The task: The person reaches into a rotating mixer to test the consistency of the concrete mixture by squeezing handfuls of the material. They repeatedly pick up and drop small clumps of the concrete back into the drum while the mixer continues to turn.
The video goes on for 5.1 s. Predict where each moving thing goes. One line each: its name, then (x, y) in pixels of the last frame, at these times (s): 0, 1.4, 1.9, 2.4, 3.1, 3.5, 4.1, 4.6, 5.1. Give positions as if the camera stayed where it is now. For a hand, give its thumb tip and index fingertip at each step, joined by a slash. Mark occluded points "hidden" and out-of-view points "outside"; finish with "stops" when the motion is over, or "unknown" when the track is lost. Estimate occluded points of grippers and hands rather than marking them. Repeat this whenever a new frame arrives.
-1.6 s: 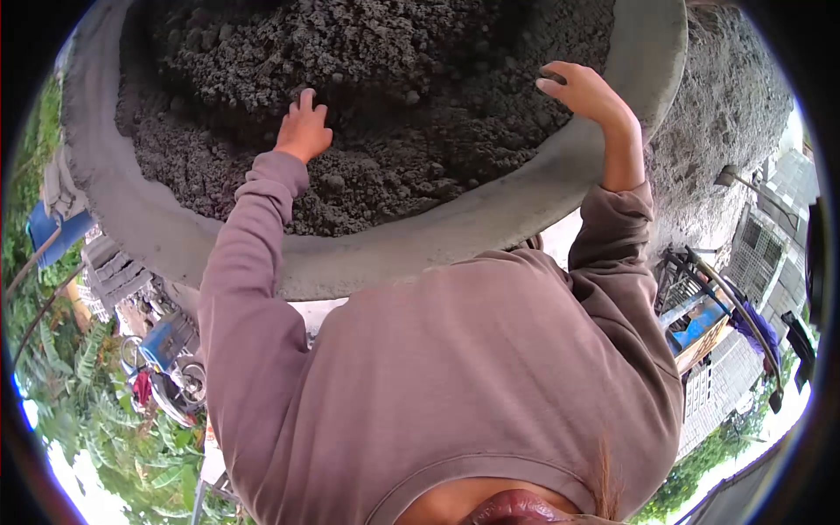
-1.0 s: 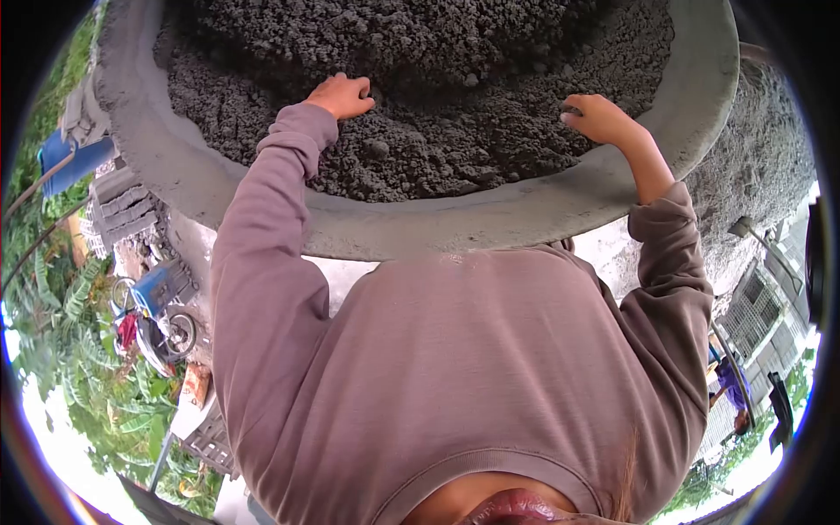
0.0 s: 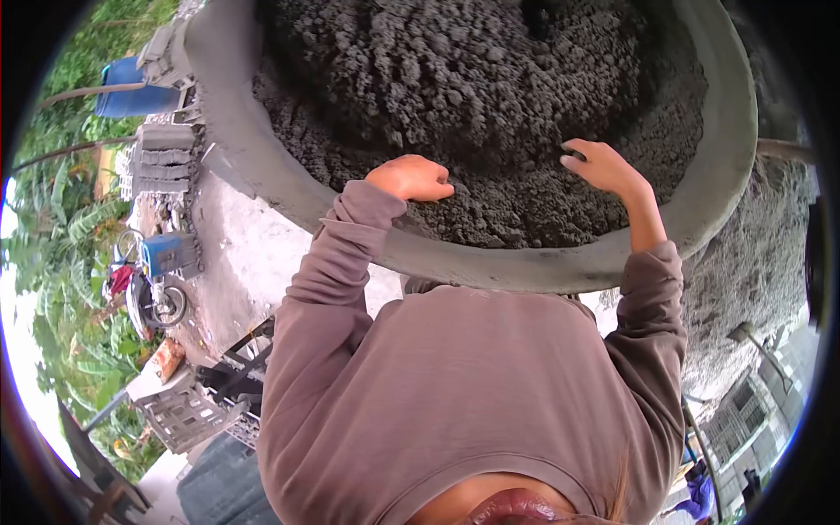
rough gray concrete clump: hidden (207, 123) (172, 174) (198, 144) (335, 56) (403, 86) (435, 109) (441, 114) (446, 137)
left hand: (444, 186)/(435, 182) (233, 122)/(210, 122) (187, 190)/(171, 181) (214, 161)/(197, 149) (350, 74)/(334, 53) (413, 108)/(410, 86) (433, 137)/(437, 118) (435, 141)/(437, 124) (445, 171)/(447, 163)
right hand: (564, 158)/(568, 144) (530, 124)/(548, 91) (546, 108)/(571, 94) (655, 118)/(651, 110) (610, 164)/(636, 151) (591, 166)/(596, 150) (544, 166)/(546, 145) (557, 159)/(550, 146) (540, 153)/(542, 148)

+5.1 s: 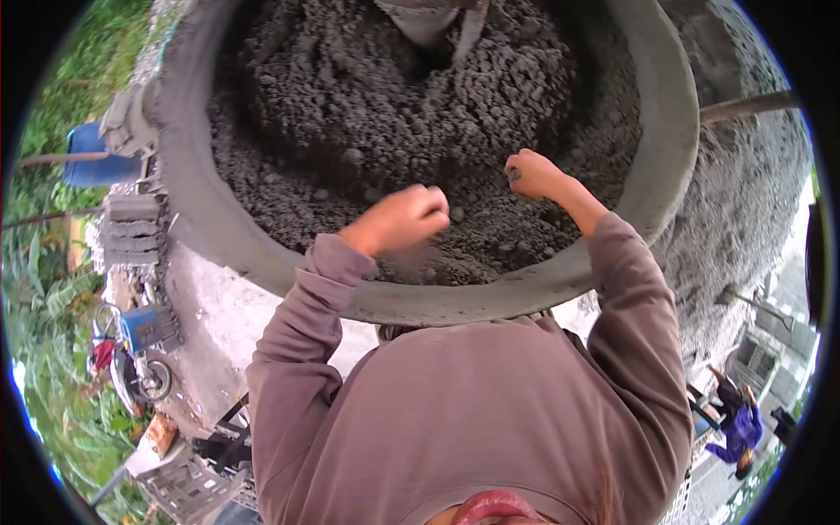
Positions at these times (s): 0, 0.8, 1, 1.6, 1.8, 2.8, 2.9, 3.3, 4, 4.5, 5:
rough gray concrete clump: (444, 187) (475, 243) (488, 234) hidden hidden hidden hidden hidden hidden hidden hidden
left hand: (443, 219)/(440, 210) (481, 298)/(465, 275) (446, 315)/(457, 269) (301, 246)/(291, 219) (302, 245)/(293, 216) (249, 307)/(230, 263) (252, 303)/(233, 262) (250, 289)/(237, 252) (270, 255)/(266, 237) (282, 246)/(283, 231) (286, 244)/(294, 235)
right hand: (518, 184)/(518, 179) (492, 208)/(466, 216) (527, 190)/(505, 189) unknown

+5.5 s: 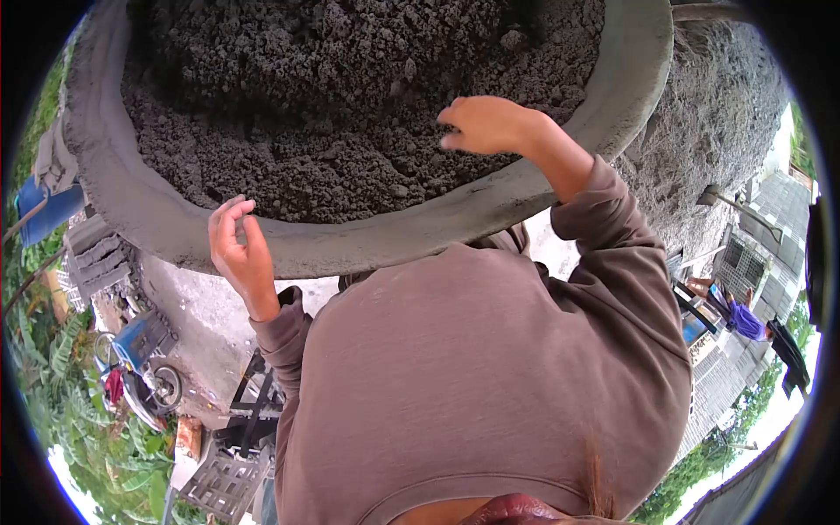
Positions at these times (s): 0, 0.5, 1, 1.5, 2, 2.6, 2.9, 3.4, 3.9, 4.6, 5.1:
round gray concrete clump: (512, 39) (506, 45) (475, 27) (429, 82) (399, 137) (283, 154) (206, 180) (263, 131) (165, 169) (201, 191) hidden
small gray concrete lump: hidden hidden hidden hidden (102, 173) (157, 234) (148, 236) (130, 241) (175, 185) hidden hidden
left hand: (243, 212)/(250, 200) (246, 210)/(251, 199) (243, 212)/(244, 201) (239, 211)/(240, 201) (123, 196)/(131, 177) (146, 218)/(153, 224) (149, 250)/(151, 249) (127, 248)/(138, 241) (174, 170)/(190, 172) (219, 184)/(235, 183) (97, 202)/(107, 180)
right hand: (448, 136)/(450, 115) (511, 46)/(507, 25) (478, 37)/(477, 20) (451, 85)/(445, 56) (429, 129)/(421, 98) (343, 138)/(344, 110) (273, 150)/(272, 118) (298, 105)/(325, 72) (216, 136)/(220, 97) (261, 181)/(261, 165) unknown

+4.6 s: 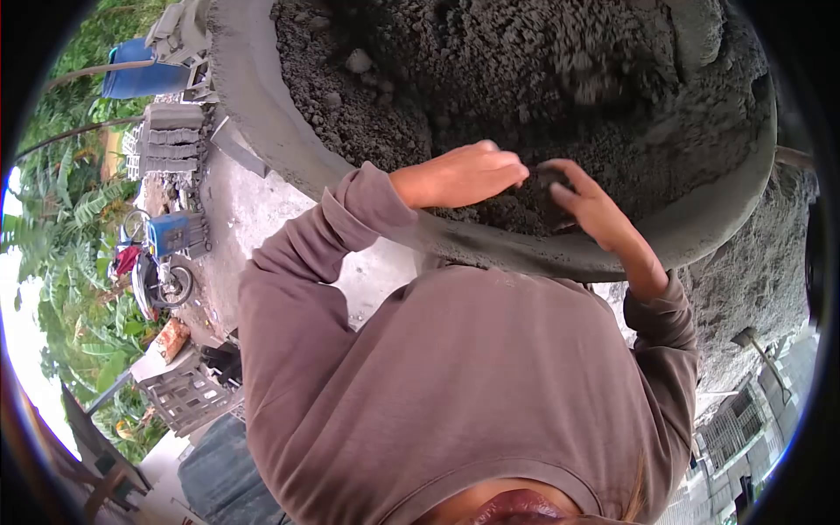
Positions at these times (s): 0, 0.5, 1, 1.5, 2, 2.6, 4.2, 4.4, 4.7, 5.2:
pale gray concrete clump: (357, 60) (357, 60) (357, 60) (370, 82) (383, 106) (554, 173) hidden hidden hidden hidden
dark gray concrete clump: hidden hidden hidden hidden (363, 108) (484, 179) hidden hidden hidden hidden
left hand: (514, 178)/(513, 183) (353, 80)/(377, 65) (274, 31)/(288, 31) (362, 52)/(360, 58) (375, 91)/(375, 95) (500, 170)/(500, 191) (211, 193)/(184, 160) (227, 214)/(206, 173) (239, 253)/(227, 235) (276, 181)/(267, 154)

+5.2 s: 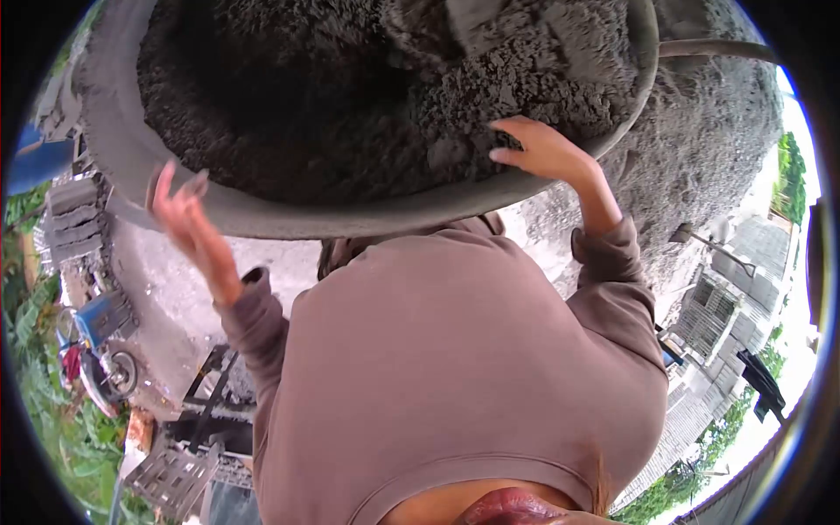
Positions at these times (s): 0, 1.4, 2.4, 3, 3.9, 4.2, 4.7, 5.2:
large gray concrete clump: (449, 154) (424, 112) (447, 75) (440, 175) (511, 124) (561, 91) hidden hidden
small gray concrete clump: hidden hidden hidden (330, 192) (417, 115) (534, 47) hidden hidden
left hand: (184, 191)/(167, 164) (310, 104)/(308, 95) (367, 102)/(370, 114) (349, 166)/(351, 195) (413, 186)/(423, 140) (279, 163)/(279, 107) (176, 208)/(149, 188) (152, 213)/(147, 187)
right hand: (499, 153)/(496, 123) (430, 121)/(438, 101) (444, 77)/(444, 57) (438, 178)/(428, 148) (433, 68)/(374, 83) (589, 62)/(548, 35) unknown

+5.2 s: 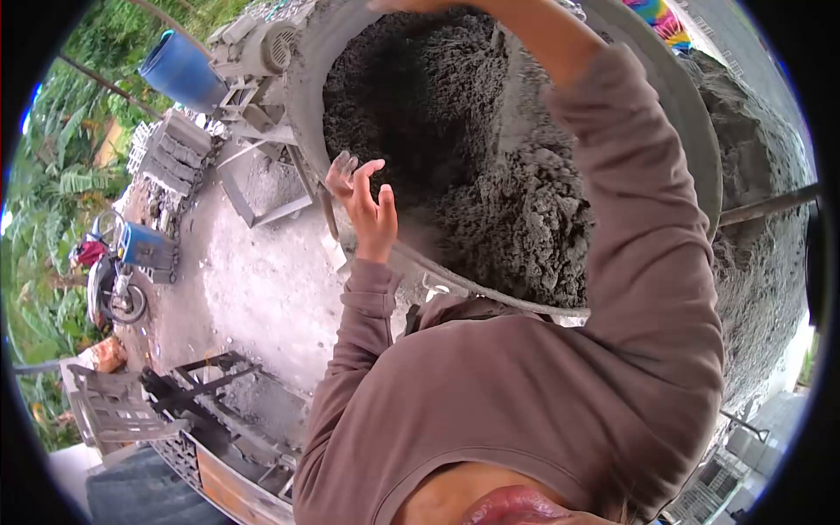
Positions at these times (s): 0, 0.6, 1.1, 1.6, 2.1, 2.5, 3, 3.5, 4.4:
left hand: (385, 177)/(380, 158) (391, 180)/(399, 165) (399, 173)/(403, 167) (407, 175)/(410, 168) (391, 171)/(400, 168) (400, 173)/(409, 180) (404, 170)/(411, 178) (401, 171)/(409, 180) (388, 166)/(397, 171)
right hand: (376, 9)/outside (601, 208)/(600, 193) (599, 246)/(608, 249) (597, 226)/(601, 224) (597, 225)/(601, 223) (599, 224)/(603, 223) (603, 222)/(606, 222) (605, 220)/(609, 222) (609, 212)/(611, 214)

